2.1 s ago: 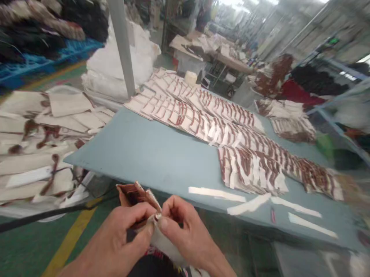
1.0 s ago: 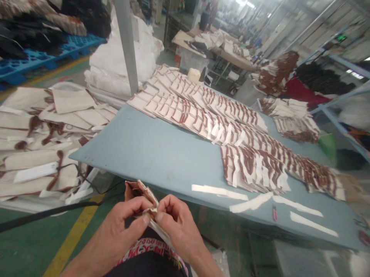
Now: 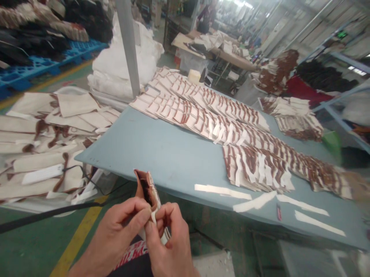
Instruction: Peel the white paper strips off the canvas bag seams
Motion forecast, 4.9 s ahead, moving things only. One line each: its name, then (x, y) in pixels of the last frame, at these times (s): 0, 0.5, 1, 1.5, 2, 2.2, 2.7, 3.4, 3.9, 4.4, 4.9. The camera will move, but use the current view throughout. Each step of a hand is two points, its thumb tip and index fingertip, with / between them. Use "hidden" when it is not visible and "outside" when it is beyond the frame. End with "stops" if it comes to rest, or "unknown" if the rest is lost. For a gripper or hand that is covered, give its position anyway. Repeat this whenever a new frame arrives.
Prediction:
cream canvas bag with brown lining: (150, 202) (150, 233) (156, 236) (156, 234) (152, 227) (153, 226) (161, 230) (151, 197) (156, 210) (171, 205) (184, 211)
left hand: (149, 208)/(146, 226) (144, 227)/(144, 242) (149, 230)/(147, 249) (155, 221)/(148, 244) (155, 240)/(145, 258) (158, 239)/(147, 258) (159, 222)/(153, 239) (158, 201)/(157, 221) (167, 214)/(158, 233) (184, 210)/(178, 226) (189, 207)/(180, 222)
right hand: (149, 223)/(154, 227) (146, 230)/(137, 232) (157, 227)/(162, 249) (163, 215)/(165, 238) (167, 233)/(166, 236) (168, 231)/(166, 233) (162, 215)/(163, 219) (162, 213)/(165, 215) (163, 229)/(172, 244) (184, 216)/(190, 230) (197, 188)/(200, 188)

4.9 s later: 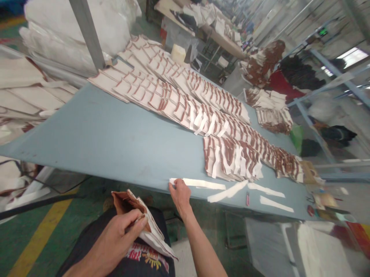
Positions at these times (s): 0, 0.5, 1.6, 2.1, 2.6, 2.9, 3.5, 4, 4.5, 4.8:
cream canvas bag with brown lining: (142, 221) (143, 208) (156, 199) (152, 199) (151, 199) (167, 198) (170, 214) (127, 227) (66, 249) (46, 265)
white paper strip: (188, 182) (186, 183) (191, 181) (219, 179) (237, 185) (238, 180) (178, 185) (146, 203) (92, 245) (72, 271)
left hand: (148, 216)/(135, 235) (145, 200)/(143, 210) (175, 196)/(174, 188) (176, 195)/(175, 188) (176, 194)/(175, 187) (174, 191)/(172, 182) (182, 202)/(187, 188) (140, 199)/(151, 199) (112, 248)/(106, 269) (106, 262)/outside
right hand: (170, 183)/(174, 183) (169, 179)/(171, 180) (200, 178)/(197, 183) (238, 169)/(232, 169) (254, 172)/(249, 171) (248, 171)/(245, 176) (204, 174)/(208, 180) (186, 192)/(187, 204) (87, 234)/(93, 239) (66, 251)/(89, 252)

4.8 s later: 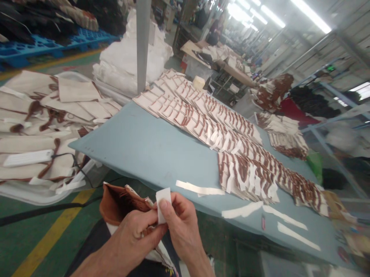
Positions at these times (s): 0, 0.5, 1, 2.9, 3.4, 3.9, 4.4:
cream canvas bag with brown lining: (132, 215) (144, 231) (159, 225) (146, 221) (146, 203) (147, 188) (152, 191)
white paper strip: (164, 212) (180, 210) (193, 195) (150, 185) (159, 176) (167, 171) (176, 171)
left hand: (167, 223)/(156, 242) (164, 214)/(162, 221) (185, 212)/(180, 221) (151, 182)/(152, 183) unknown
right hand: (161, 199)/(157, 213) (184, 194)/(174, 212) (209, 167)/(192, 177) (158, 192)/(152, 195) (166, 182)/(161, 190) (174, 175)/(173, 185) (213, 159)/(206, 159)

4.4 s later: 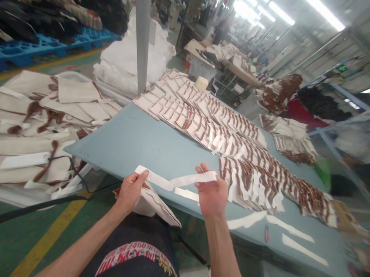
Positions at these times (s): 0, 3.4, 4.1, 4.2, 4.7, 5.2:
cream canvas bag with brown lining: (147, 203) (132, 234) (119, 254) (118, 255) (117, 235) (125, 229)
white paper strip: (173, 183) (138, 165) stops
small white paper piece: hidden (155, 228) (149, 242) (150, 244) (142, 248) (149, 234)
left hand: (147, 171)/(146, 180) (164, 246)/(159, 263) (122, 228)/(119, 263) (122, 249)/(118, 274) (130, 235)/(131, 249) (133, 233)/(143, 234)
right hand: (214, 173)/(207, 172) (150, 224)/(144, 237) (148, 236)/(146, 253) (147, 238)/(145, 256) (140, 241)/(138, 254) (148, 229)/(144, 239)

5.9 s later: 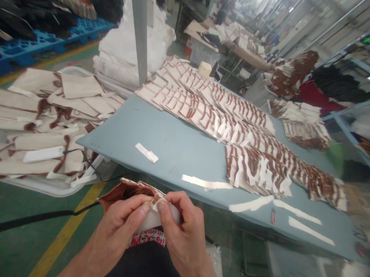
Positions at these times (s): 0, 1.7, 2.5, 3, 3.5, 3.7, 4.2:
cream canvas bag with brown lining: (142, 206) (137, 193) (135, 193) (140, 194) (146, 209) (148, 215) (149, 214)
small white paper piece: (163, 206) (155, 196) (157, 203) hidden hidden hidden hidden
left hand: (152, 203)/(160, 211) (146, 200)/(153, 209) (158, 193)/(149, 204) (158, 195)/(162, 202) (152, 210)/(150, 227) (150, 208)/(143, 224) (134, 220)/(150, 224)
right hand: (161, 202)/(157, 209) (151, 194)/(159, 205) unknown

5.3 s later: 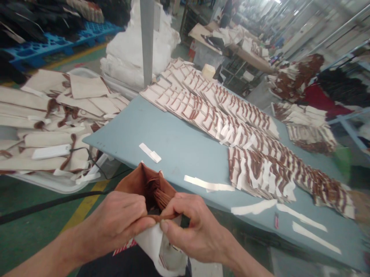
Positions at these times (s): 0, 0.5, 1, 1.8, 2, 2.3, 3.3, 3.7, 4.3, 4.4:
cream canvas bag with brown lining: (155, 219) (163, 217) (165, 231) (186, 234) (182, 237) (164, 239) (157, 235) (163, 234) (164, 233) (162, 236)
left hand: (150, 217)/(135, 230) (168, 237)/(142, 236) (144, 241)/(127, 258) (171, 210)/(186, 220) (172, 207)/(179, 223) (166, 214)/(165, 231) (159, 218)/(158, 235) (159, 214)/(156, 232) (155, 208)/(155, 227) (156, 210)/(156, 228)
right hand: (164, 223)/(163, 236) (163, 230)/(168, 243) (178, 234)/(187, 220) (184, 218)/(198, 224) (181, 222)/(193, 225) (178, 236)/(185, 226) (169, 223)/(179, 222) (166, 223)/(175, 227) (167, 218)/(176, 223) (166, 220)/(178, 223)

